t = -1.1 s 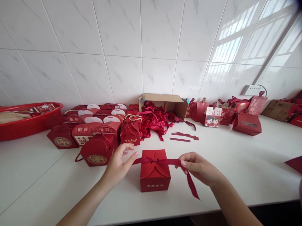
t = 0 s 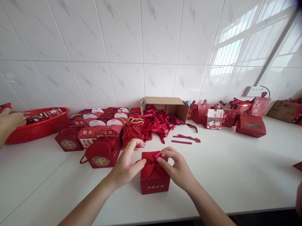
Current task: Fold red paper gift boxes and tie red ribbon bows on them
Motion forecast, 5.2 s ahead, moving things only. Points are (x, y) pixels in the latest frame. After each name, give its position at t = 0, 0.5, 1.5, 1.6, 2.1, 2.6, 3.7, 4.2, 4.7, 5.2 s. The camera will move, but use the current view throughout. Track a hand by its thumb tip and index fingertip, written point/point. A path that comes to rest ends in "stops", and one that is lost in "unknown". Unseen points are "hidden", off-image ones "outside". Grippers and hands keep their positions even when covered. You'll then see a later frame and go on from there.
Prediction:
red petal-top gift box: (155, 174) (154, 174) (154, 177) (153, 177) (154, 177) (154, 178) (157, 175) (155, 179) (161, 179) (161, 179)
red bow ribbon: (158, 157) (156, 157) (156, 152) (157, 154) (155, 154) (154, 155) (158, 155) (161, 166) (159, 168) (158, 169)
left hand: (146, 157)/(144, 150) (148, 159)/(140, 171) (167, 137)/(167, 141) (167, 135)/(169, 142) (153, 159)/(152, 151) (152, 156)/(151, 153) (153, 153)/(153, 151) (156, 159)/(157, 161) (157, 162)/(158, 164) (154, 160)/(154, 166)
right hand: (157, 157)/(155, 162) (156, 158)/(156, 165) (154, 165)/(156, 169) (153, 162)/(158, 169) (156, 157)/(159, 167) (155, 159)/(160, 159) (157, 154)/(157, 166) (163, 160)/(158, 164) (163, 163)/(161, 154) (170, 164)/(156, 169)

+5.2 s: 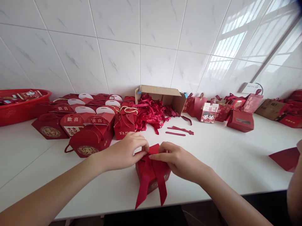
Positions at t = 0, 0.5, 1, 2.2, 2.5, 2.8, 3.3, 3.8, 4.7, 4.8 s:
red bow ribbon: (150, 160) (152, 162) (153, 164) (154, 158) (154, 156) (156, 156) (156, 157) (153, 156) (153, 158) (155, 159)
left hand: (147, 152)/(147, 158) (144, 149)/(149, 154) (149, 158)/(148, 161) (155, 149)/(141, 152) (157, 149)/(141, 152) (157, 151)/(142, 153) (159, 158)/(145, 154) (157, 154)/(141, 154) (155, 155)/(141, 157) (156, 157)/(141, 158)
right hand: (164, 156)/(148, 160) (163, 161)/(147, 168) (159, 163)/(147, 167) (161, 153)/(161, 150) (161, 150)/(162, 148) (162, 147)/(165, 145) (162, 145)/(167, 142) (162, 142)/(166, 142) (164, 147)/(168, 147) (165, 148)/(170, 147)

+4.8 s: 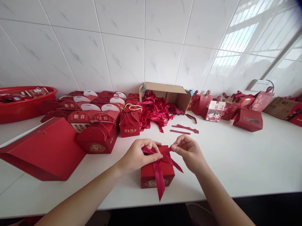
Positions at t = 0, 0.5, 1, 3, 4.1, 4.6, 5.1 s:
red petal-top gift box: (157, 168) (156, 171) (154, 172) (226, 129) stops
red bow ribbon: (161, 158) (160, 158) (160, 157) (229, 123) stops
tapered red gift box with window: (46, 151) (46, 151) (46, 151) hidden (162, 170) stops
right hand: (172, 147)/(177, 146) (170, 145)/(176, 146) (169, 142)/(178, 147) (190, 168)/(197, 152) (182, 171)/(192, 148) unknown

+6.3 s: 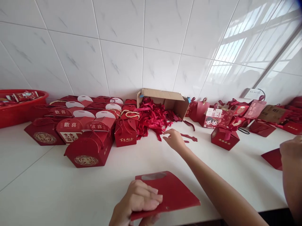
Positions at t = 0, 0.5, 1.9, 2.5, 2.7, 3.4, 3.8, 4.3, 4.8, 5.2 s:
tapered red gift box with window: hidden hidden (133, 177) (134, 175) (134, 174) (135, 172) (136, 174) (137, 174) (143, 159) (159, 135)
long red satin ribbon: hidden (166, 116) (192, 158) stops
red strap with shaped end: (188, 136) (188, 136) (188, 136) (188, 136) (186, 131) (189, 127) (195, 131) stops
straight red handle strap: (185, 141) (185, 141) (185, 141) (185, 141) (185, 141) (185, 141) (185, 141) (185, 141) (178, 132) (197, 99)
right hand: (164, 136)/(162, 135) (170, 115)/(169, 115) (168, 154)/(160, 148) (192, 134)/(194, 132) (190, 135)/(191, 134) (190, 133)/(190, 128) (199, 131)/(197, 129) (192, 135)/(187, 133) (183, 136)/(182, 137) (195, 106)/(193, 106)

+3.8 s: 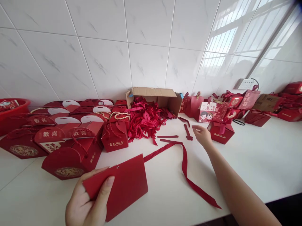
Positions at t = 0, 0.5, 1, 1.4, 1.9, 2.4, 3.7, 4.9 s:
tapered red gift box with window: (120, 185) (122, 185) (129, 168) (141, 142) stops
straight red handle strap: (168, 136) (168, 136) (162, 135) (172, 99) (150, 122) (145, 118) (143, 113) (144, 110)
left hand: (112, 173)/(104, 170) (115, 172)/(106, 170) (123, 158)/(120, 151) (132, 118)/(121, 116) (144, 123)/(134, 140) (144, 123)/(139, 132) (147, 121)/(149, 124) (149, 118)/(151, 125)
right hand: (193, 128)/(191, 126) (187, 133)/(182, 131) (177, 135)/(176, 136) (184, 103)/(182, 103) (151, 127)/(146, 127) (146, 128)/(136, 124) (155, 117)/(143, 116) (154, 118)/(145, 112)

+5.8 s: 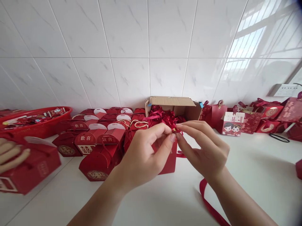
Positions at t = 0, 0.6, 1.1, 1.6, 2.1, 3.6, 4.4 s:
tapered red gift box with window: (169, 159) (169, 159) (169, 159) (169, 159) (169, 159) (169, 159) (161, 153)
straight red handle strap: (174, 130) (175, 128) (171, 128) (170, 132) (172, 134) (176, 148) (180, 145)
left hand: (175, 136)/(173, 147) (179, 134)/(174, 147) (171, 133)/(163, 148) (170, 137)/(161, 150) (167, 138)/(158, 149) (168, 147)/(165, 164) (158, 145)/(155, 135)
right hand: (179, 132)/(173, 131) (182, 131)/(176, 129) (177, 133)/(168, 132) (177, 135)/(169, 135) (175, 136)/(170, 137) (185, 146)/(178, 158) (188, 134)/(186, 134)

